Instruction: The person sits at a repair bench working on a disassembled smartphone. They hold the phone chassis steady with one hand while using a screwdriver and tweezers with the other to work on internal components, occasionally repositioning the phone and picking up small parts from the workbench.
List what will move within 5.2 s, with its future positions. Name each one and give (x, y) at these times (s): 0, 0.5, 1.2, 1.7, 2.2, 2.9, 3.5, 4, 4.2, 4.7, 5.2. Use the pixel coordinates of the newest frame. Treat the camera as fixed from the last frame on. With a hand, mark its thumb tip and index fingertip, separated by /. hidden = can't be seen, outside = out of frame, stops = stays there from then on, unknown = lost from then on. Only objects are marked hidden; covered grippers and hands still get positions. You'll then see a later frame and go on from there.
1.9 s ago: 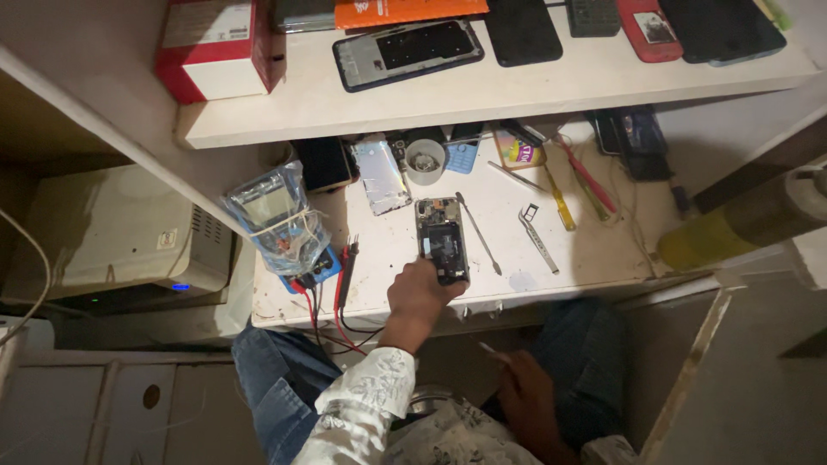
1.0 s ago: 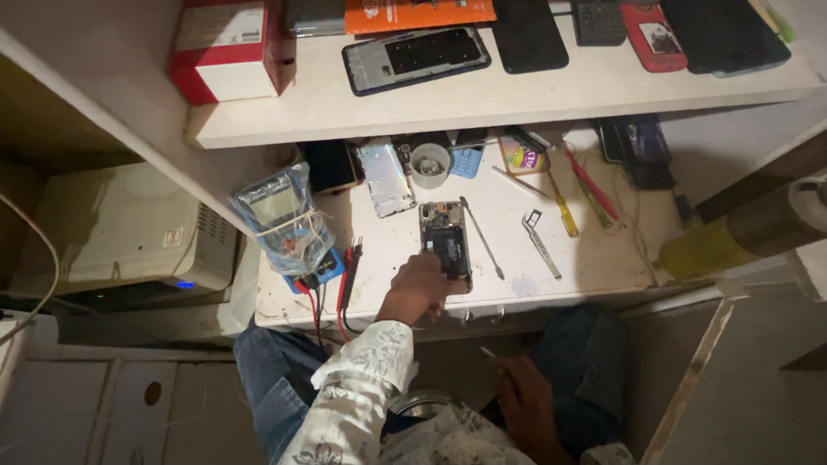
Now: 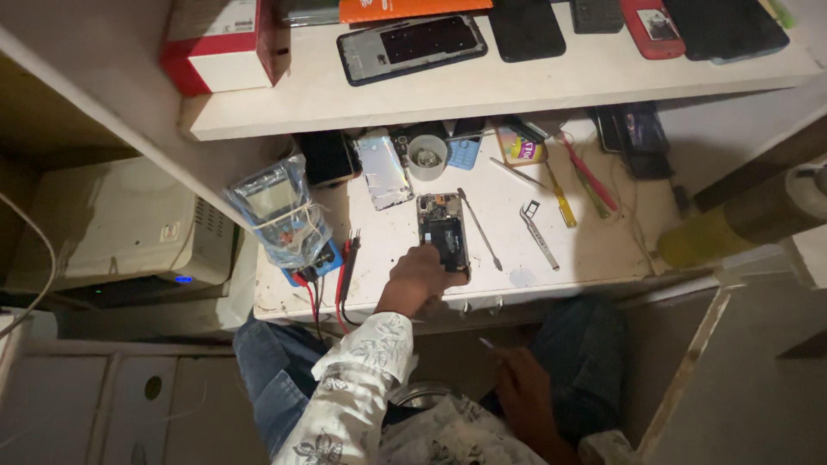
silver precision screwdriver: (495, 351) (495, 349) (493, 347) (494, 348) (493, 347) (512, 317) (491, 290) (494, 288) (491, 286) (485, 279) (488, 274)
left hand: (468, 278)/(441, 278) (468, 277)/(444, 281) (469, 274)/(443, 281) (466, 275)/(442, 284) (463, 273)/(439, 273) (459, 286)/(437, 282) (446, 287)/(425, 256) (449, 290)/(425, 262) (449, 293)/(422, 262) (449, 289)/(424, 256) (448, 288)/(423, 255)
right hand: (503, 366)/(494, 354) (504, 366)/(494, 355) (500, 362)/(494, 354) (502, 363)/(494, 353) (501, 362)/(493, 352) (522, 332)/(521, 319) (494, 304)/(499, 284) (493, 305)/(498, 283) (491, 299)/(493, 280) (494, 279)/(489, 272) (492, 273)/(488, 268)

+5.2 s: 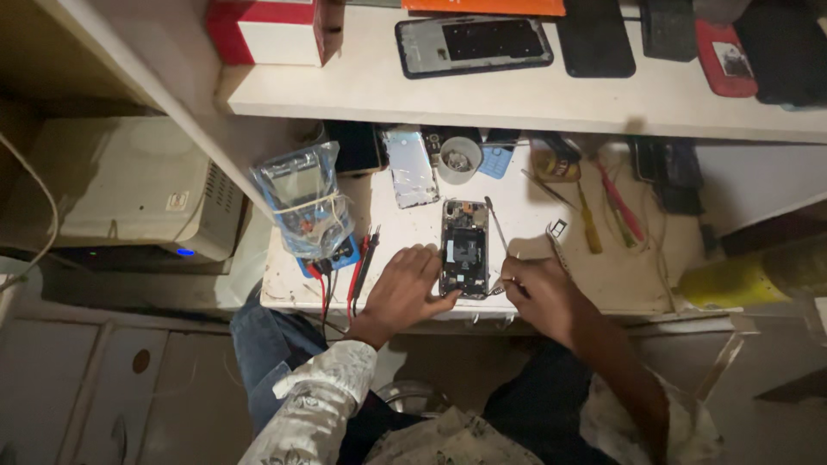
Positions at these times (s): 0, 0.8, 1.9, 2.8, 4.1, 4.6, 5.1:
silver precision screwdriver: (503, 288) (497, 286) (493, 276) (494, 271) (490, 275) (486, 275) hidden
left hand: (457, 295)/(435, 258) (455, 294)/(436, 264) (453, 292)/(434, 251) (461, 299)/(434, 275) stops
right hand: (507, 288)/(503, 282) (499, 279)/(501, 278) (489, 264)/(493, 252) (496, 270)/(500, 264) (488, 277)/(493, 272) (488, 277)/(484, 269) (478, 278)/(477, 267)

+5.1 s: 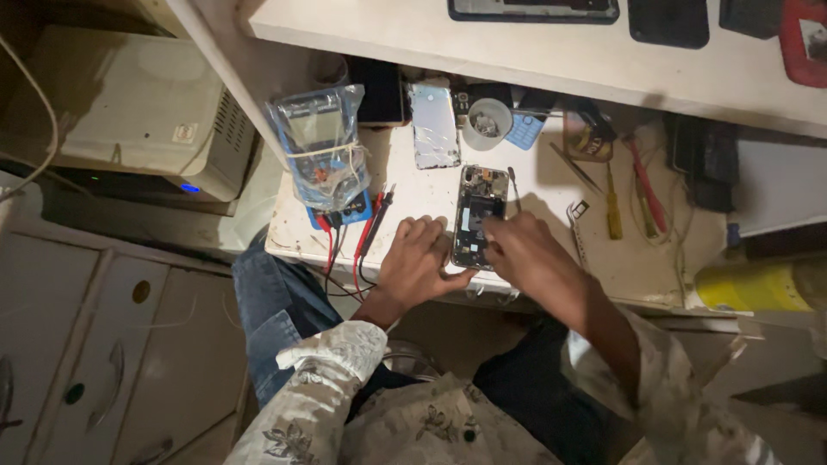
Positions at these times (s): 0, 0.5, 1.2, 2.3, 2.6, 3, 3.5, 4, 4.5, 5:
silver precision screwdriver: hidden hidden (500, 242) (520, 256) (514, 256) (515, 250) (509, 249) stops
left hand: (471, 274)/(445, 242) (474, 270)/(448, 241) (475, 269)/(451, 237) (470, 269)/(448, 232) (467, 269)/(457, 231) (466, 268)/(456, 230) stops
right hand: (490, 251)/(490, 239) (493, 246)/(496, 242) (499, 245)/(498, 235) (532, 258)/(520, 258) (528, 256)/(515, 254) (530, 250)/(515, 250) (528, 248)/(515, 249) (529, 248)/(515, 248) (523, 253)/(512, 251) (518, 257)/(507, 252)

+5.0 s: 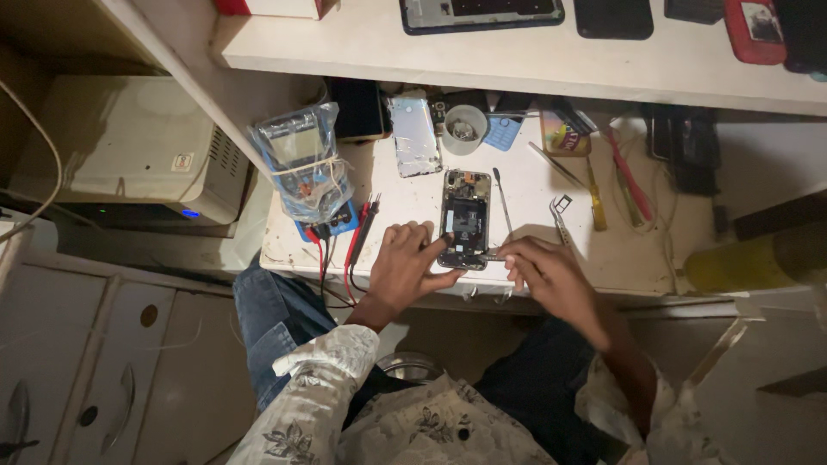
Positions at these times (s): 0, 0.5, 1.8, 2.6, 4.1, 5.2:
silver precision screwdriver: (501, 258) (500, 259) (532, 271) (507, 303) stops
left hand: (461, 278)/(445, 238) (462, 277)/(446, 238) (457, 274)/(461, 242) (444, 269)/(462, 251) (453, 261)/(457, 252) (460, 245)/(463, 237)
right hand: (511, 261)/(500, 256) (509, 261)/(501, 259) (557, 285)/(542, 279) (505, 322)/(502, 327) stops

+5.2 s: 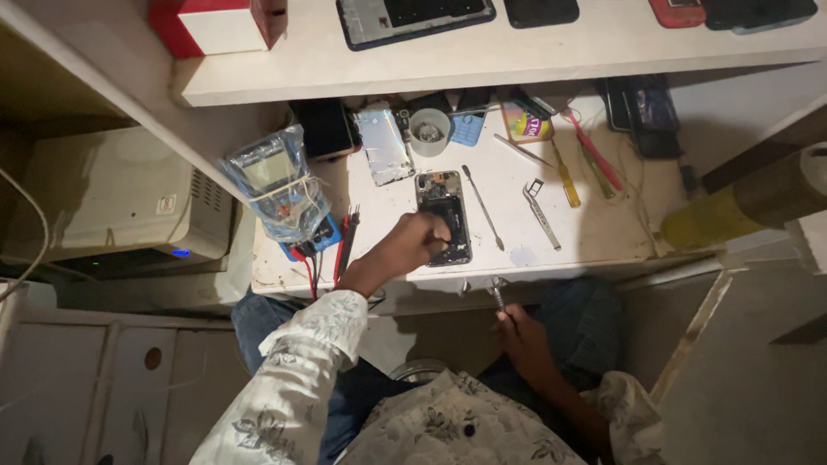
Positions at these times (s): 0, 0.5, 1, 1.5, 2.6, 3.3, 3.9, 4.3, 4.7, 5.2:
opened smartphone chassis: (442, 217) (443, 218) (443, 218) (443, 218) (445, 229) stops
silver precision screwdriver: (499, 298) (498, 298) (503, 263) (478, 216) (463, 211) stops
curved metal tweezers: (541, 218) (541, 218) (541, 218) (541, 218) (481, 262) (472, 271) (471, 271) (474, 276) (474, 276) (491, 285)
left hand: (445, 248)/(447, 239) (447, 250)/(446, 240) (446, 248)/(447, 240) (430, 246)/(421, 225) (438, 255)/(426, 233) (438, 258)/(424, 236) stops
right hand: (499, 312)/(496, 320) (500, 314)/(499, 321) (507, 292)/(509, 290) (478, 236)/(489, 229) (491, 281)/(489, 273) (477, 285)/(476, 274) (479, 283)/(475, 277) (479, 290)/(475, 279) (475, 287)/(474, 279) (492, 297)/(494, 290)

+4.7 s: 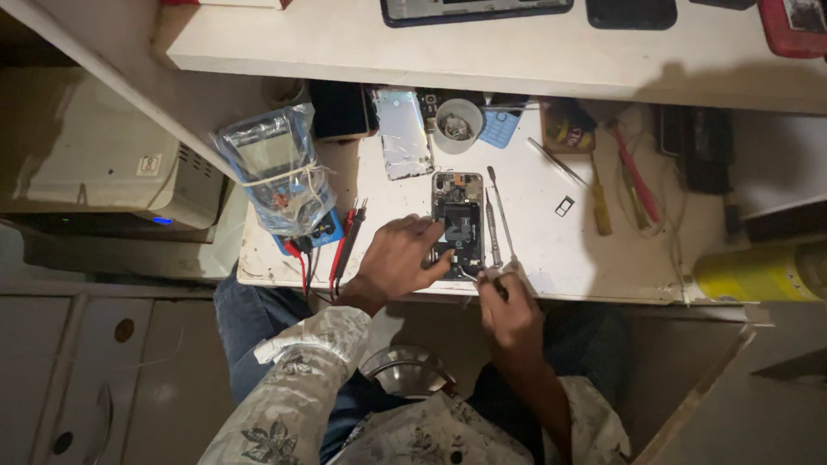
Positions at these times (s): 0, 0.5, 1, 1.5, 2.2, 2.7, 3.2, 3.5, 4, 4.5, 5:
opened smartphone chassis: (457, 226) (458, 226) (458, 224) (460, 213) (461, 193) (461, 192) (457, 190) (453, 208) (456, 207) (456, 200) (458, 200)
silver precision screwdriver: (492, 230) (492, 230) (492, 230) (492, 230) (492, 230) (492, 230) (492, 230) (516, 227) (514, 231) (527, 272) (470, 296)
curved metal tweezers: (483, 280) (499, 290) (546, 257) (555, 219) (560, 207) (563, 209) (566, 218) (562, 225) stops
left hand: (448, 255)/(439, 232) (448, 254)/(439, 229) (448, 252)/(438, 225) (449, 243)/(438, 224) (449, 271)/(444, 219) (451, 260)/(441, 221) (438, 251)/(430, 219) (441, 266)/(435, 239) (441, 270)/(439, 235) (454, 283)/(439, 233) (456, 274)/(431, 234)
right hand: (481, 289)/(482, 281) (497, 302)/(500, 295) (538, 264)/(546, 258) (545, 221)/(560, 207) (561, 197)/(585, 185) (568, 195)/(594, 184) (552, 212)/(558, 204) (510, 221)/(523, 208) (528, 219)/(533, 210) (560, 217)/(573, 197) (503, 231)/(507, 208)

